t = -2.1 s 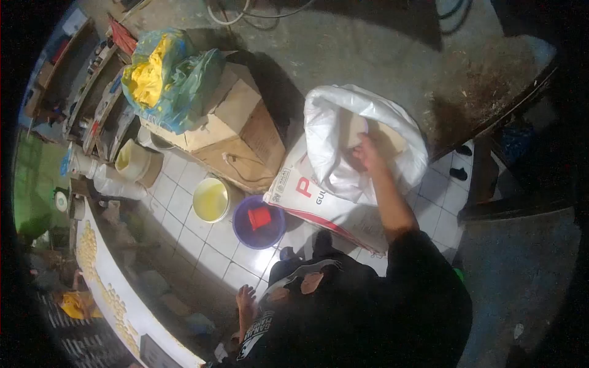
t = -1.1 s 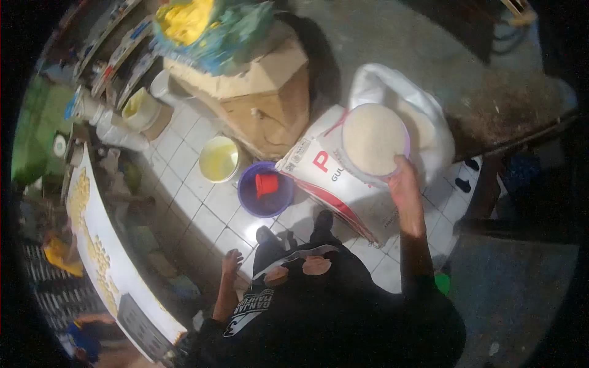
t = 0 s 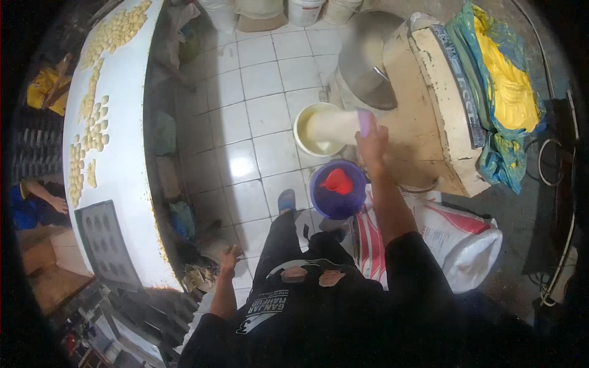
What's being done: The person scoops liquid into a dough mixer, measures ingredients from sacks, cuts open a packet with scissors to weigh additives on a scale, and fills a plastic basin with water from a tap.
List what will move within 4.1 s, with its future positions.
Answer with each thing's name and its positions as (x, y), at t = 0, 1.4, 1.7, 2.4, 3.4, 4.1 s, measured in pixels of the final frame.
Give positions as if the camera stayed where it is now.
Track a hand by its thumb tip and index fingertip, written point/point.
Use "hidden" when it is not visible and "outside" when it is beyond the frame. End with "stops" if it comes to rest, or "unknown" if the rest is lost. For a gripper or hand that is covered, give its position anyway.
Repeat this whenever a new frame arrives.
purple plastic bowl: (363, 125) (476, 254) (464, 244) (473, 259) (454, 267) (373, 166)
left hand: (235, 245)/(235, 245) (308, 251)/(305, 242) (313, 255)/(311, 246) (322, 256)/(317, 250) (299, 256)/(296, 253) (236, 227)/(235, 226)
right hand: (361, 134)/(370, 116) (469, 256)/(478, 256) (465, 246)/(463, 241) (473, 265)/(470, 260) (457, 281)/(456, 270) (384, 178)/(383, 170)

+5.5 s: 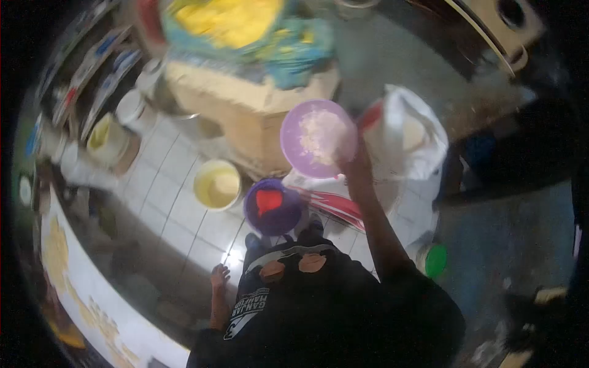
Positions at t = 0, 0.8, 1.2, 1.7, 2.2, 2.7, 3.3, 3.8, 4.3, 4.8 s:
purple plastic bowl: (318, 139) (399, 126) (421, 128) (412, 131) (418, 129) (410, 158) (236, 180) (193, 167) (338, 179) (422, 143)
left hand: (221, 264)/(222, 264) (272, 293)/(265, 290) (267, 266)/(268, 268) (274, 283)/(268, 280) (285, 289)/(283, 283) (269, 239)/(266, 237) (225, 304)/(228, 304) (206, 288)/(210, 286) (231, 285)/(231, 283) (235, 286)/(234, 285)
right hand: (336, 155)/(351, 131) (401, 132)/(402, 129) (431, 139)/(424, 134) (414, 127)/(412, 127) (431, 137)/(423, 135) (431, 167)/(420, 157) (240, 178)/(248, 155) (207, 179)/(193, 160) (353, 191)/(361, 173) (415, 162)/(409, 152)

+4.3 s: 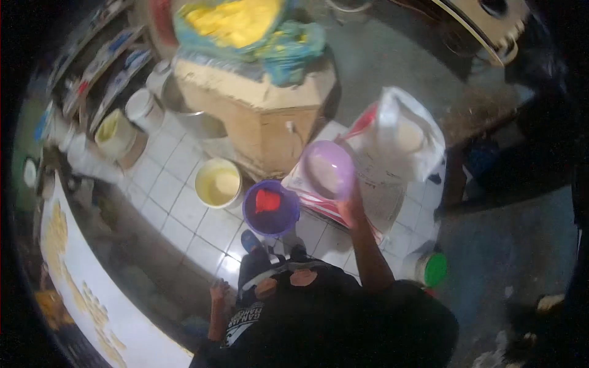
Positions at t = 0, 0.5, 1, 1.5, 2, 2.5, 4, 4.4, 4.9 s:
purple plastic bowl: (328, 170) (415, 141) hidden hidden hidden hidden hidden hidden hidden
translucent white bowl: hidden hidden hidden (99, 50) (99, 50) (99, 50) (97, 52) (91, 63) (91, 65)
left hand: (222, 279)/(223, 277) (225, 278)/(225, 277) (216, 320)/(211, 317) (102, 221)/(101, 219) (73, 163)/(73, 165) (52, 87)/(55, 82) (90, 140)/(91, 144) (92, 133)/(94, 137) (66, 108)/(66, 110)
right hand: (342, 182)/(351, 166) (409, 160)/(403, 151) (247, 228)/(248, 220) (125, 182)/(127, 172) (54, 112)/(53, 124) (82, 122)/(88, 118) (103, 52)/(104, 51) (96, 56)/(96, 56) (102, 73)/(103, 73)

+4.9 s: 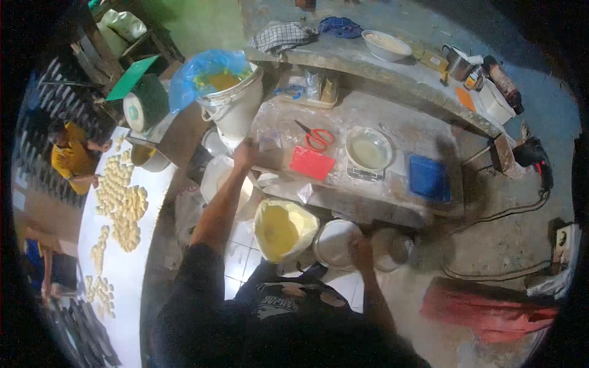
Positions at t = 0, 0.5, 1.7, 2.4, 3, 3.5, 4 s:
small clear plastic sachet: (269, 144) (271, 136) outside outside outside outside outside
left hand: (256, 146)/(254, 143) (262, 125)/(261, 125) outside (257, 349)/(256, 347) outside outside/(254, 366) outside
right hand: (351, 239)/(353, 236) (305, 252)/(312, 247) outside outside outside outside outside

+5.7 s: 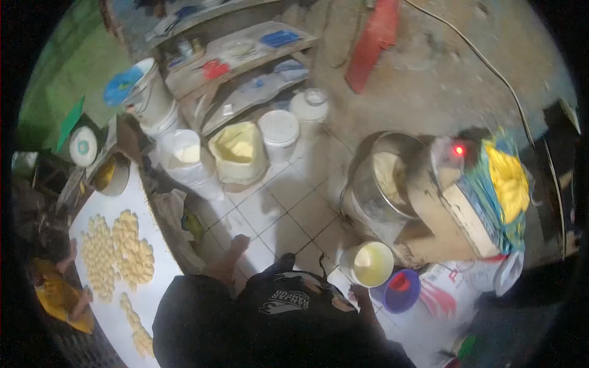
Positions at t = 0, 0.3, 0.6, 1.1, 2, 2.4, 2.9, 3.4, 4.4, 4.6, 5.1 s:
blue and white packet: hidden hidden hidden hidden hidden (247, 72) (194, 95) (203, 80) (222, 125) (220, 112) (217, 89)
left hand: (250, 241)/(250, 240) (230, 237)/(228, 236) (234, 178)/(234, 177) (237, 157)/(237, 162) (228, 156)/(228, 161) (223, 90)/(227, 94) (190, 95)/(193, 95) (197, 89)/(197, 89) (221, 121)/(220, 128) (220, 109)/(217, 115) (218, 88)/(216, 92)
right hand: (356, 284)/(351, 284) (346, 222)/(343, 222) (321, 157)/(319, 160) (263, 95)/(264, 93) (262, 85)/(263, 86) (248, 78)/(250, 77) (210, 86)/(211, 79) (206, 73)/(203, 71) (257, 88)/(258, 86) (259, 88)/(259, 87) (251, 65)/(249, 64)

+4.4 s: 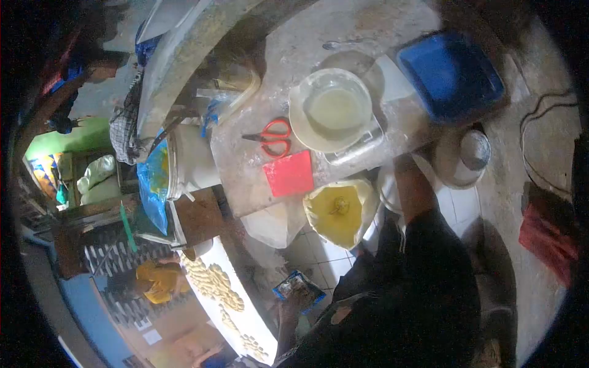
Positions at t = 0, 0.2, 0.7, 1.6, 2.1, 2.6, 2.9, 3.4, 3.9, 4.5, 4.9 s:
blue and white packet: (299, 291) (295, 279) (285, 260) (208, 243) (205, 235) (222, 236) (225, 227) (214, 228) (212, 229) (205, 236) (223, 243)
left hand: (296, 290)/(297, 286) (294, 282)/(293, 278) (284, 267)/(285, 259) (200, 245)/(200, 235) (210, 231)/(209, 222) (225, 249)/(222, 237) (220, 227)/(212, 222) (197, 226)/(196, 224) (198, 224)/(194, 220) (216, 235)/(208, 222) (229, 255)/(228, 242)
right hand: (386, 129)/(388, 122) (389, 129)/(391, 123) (358, 206)/(357, 192) (207, 239)/(209, 224) (202, 246)/(207, 240) (217, 227)/(214, 218) (219, 223)/(219, 216) (205, 216)/(206, 210) (199, 218)/(202, 211) (197, 239)/(197, 231) (219, 198)/(219, 191)

